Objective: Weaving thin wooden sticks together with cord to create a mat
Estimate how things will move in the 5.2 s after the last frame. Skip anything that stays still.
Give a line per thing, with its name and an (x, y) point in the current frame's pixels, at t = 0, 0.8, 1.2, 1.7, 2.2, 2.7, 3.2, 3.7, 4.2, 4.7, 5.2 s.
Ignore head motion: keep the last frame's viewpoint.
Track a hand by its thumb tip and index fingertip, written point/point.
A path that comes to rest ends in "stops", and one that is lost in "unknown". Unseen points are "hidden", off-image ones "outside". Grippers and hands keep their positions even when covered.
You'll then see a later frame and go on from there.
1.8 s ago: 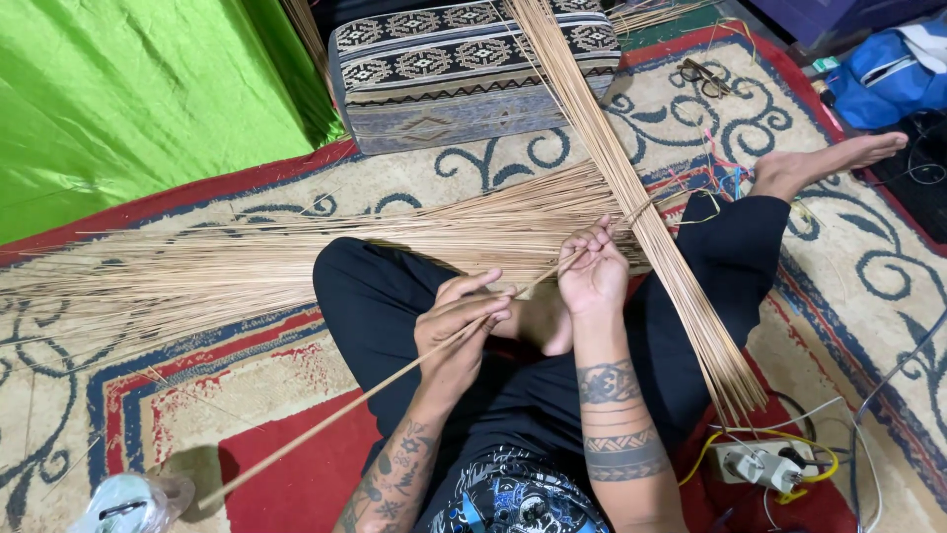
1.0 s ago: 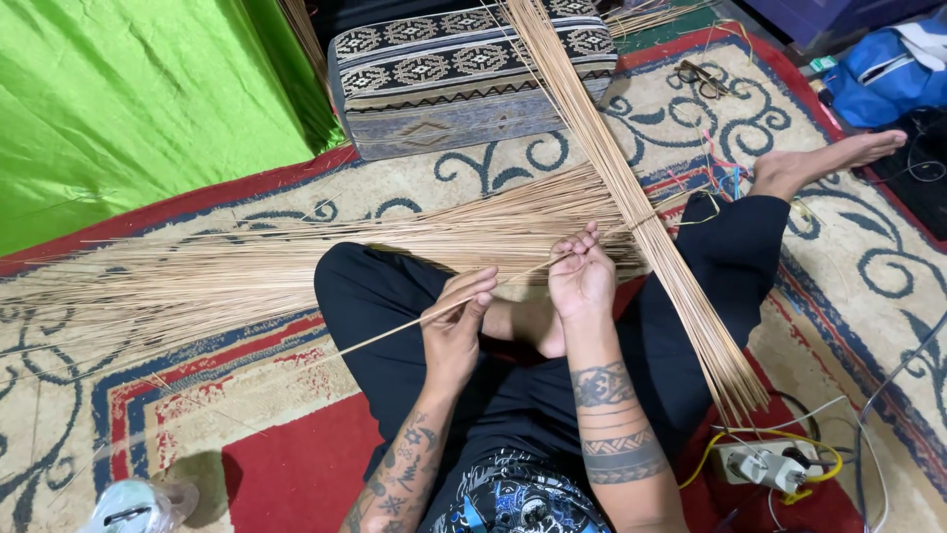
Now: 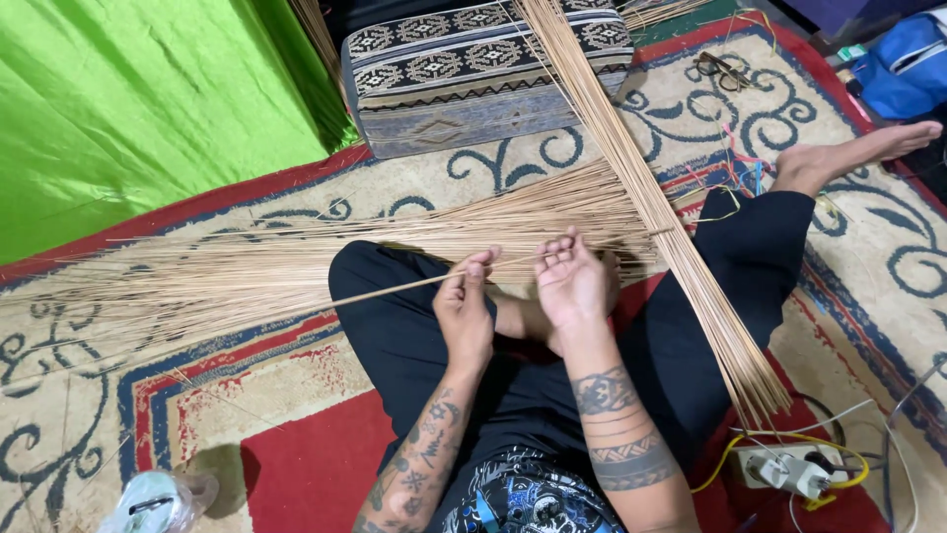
thin wooden stick: (326, 306) (344, 285) (341, 276) (338, 292) (386, 284) (411, 290) (600, 283) (500, 279) (365, 281) (315, 315) (417, 296)
left hand: (476, 262)/(489, 252) (453, 267)/(463, 255) (416, 263)/(430, 252) (411, 254)/(440, 284) (466, 240)/(476, 283) (428, 251)/(455, 290) (395, 250)/(410, 287) (361, 259)/(378, 293) (367, 255)/(386, 291) (458, 260)/(463, 298) (447, 253)/(452, 291)
right hand: (579, 234)/(571, 229) (590, 233)/(584, 235) (648, 235)/(627, 265) (664, 235)/(644, 276) (591, 243)/(580, 286) (581, 247)/(571, 286) (640, 247)/(631, 279) (666, 250)/(652, 279) (617, 254)/(605, 283) (570, 258)/(562, 288) (598, 253)/(593, 284)

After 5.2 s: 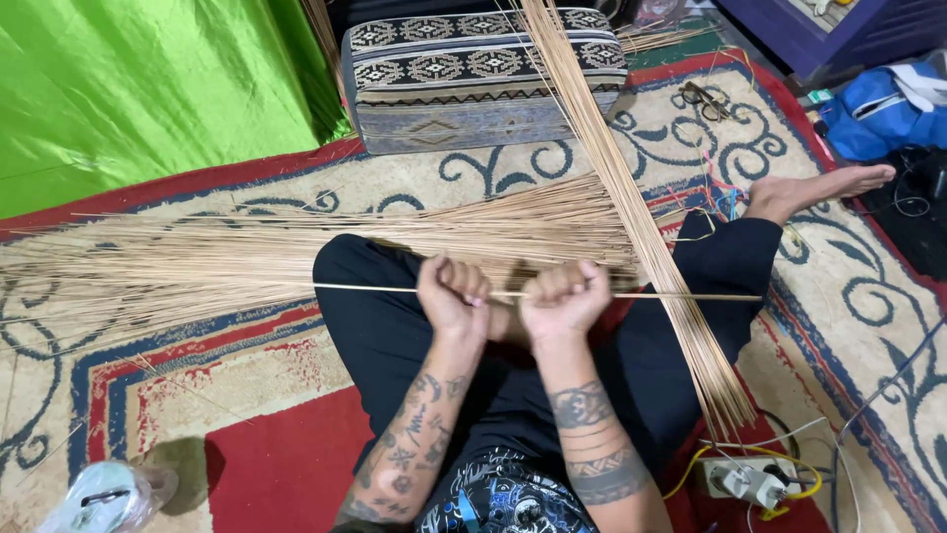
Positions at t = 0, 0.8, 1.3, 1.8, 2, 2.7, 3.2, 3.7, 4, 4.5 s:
thin wooden stick: (407, 290) (741, 258) (846, 146) (771, 354) (614, 362) hidden hidden hidden hidden hidden
left hand: (440, 250)/(443, 287) (483, 277)/(509, 291) (410, 274)/(446, 281) (461, 248)/(486, 234) (466, 250)/(470, 250) (437, 248)/(439, 238) (497, 263)/(492, 236) (465, 252)/(467, 244) (463, 255)/(464, 247) (430, 230)/(432, 227)
right hand: (588, 260)/(581, 290) (774, 263)/(759, 245) (718, 173)/(716, 144) (545, 253)/(553, 263) (507, 293)/(500, 297) (672, 258)/(668, 258) (603, 289)/(604, 286) (560, 323)/(557, 317) (551, 331)/(546, 321) (545, 331)/(541, 322)

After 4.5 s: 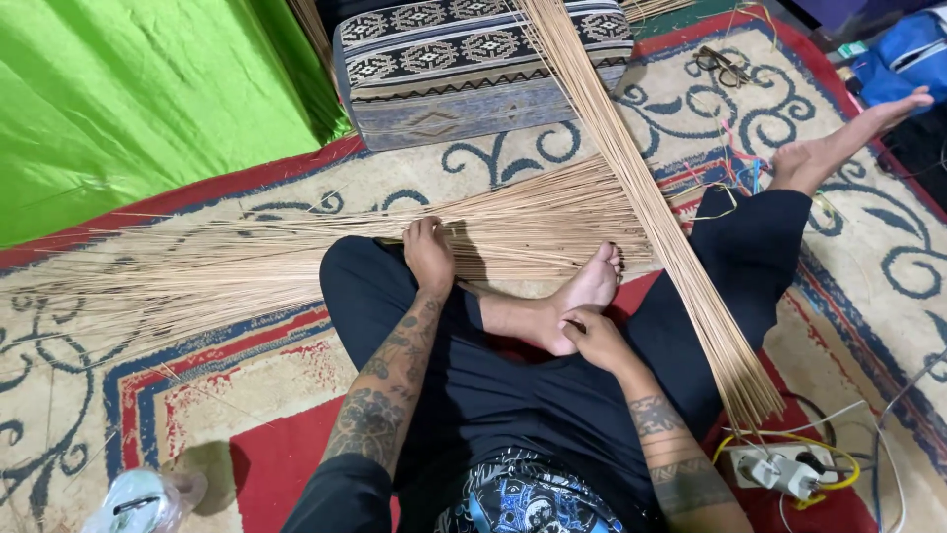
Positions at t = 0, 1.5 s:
left hand: (435, 226)/(437, 223) (459, 257)/(469, 261)
right hand: (561, 323)/(556, 313) (574, 268)/(558, 295)

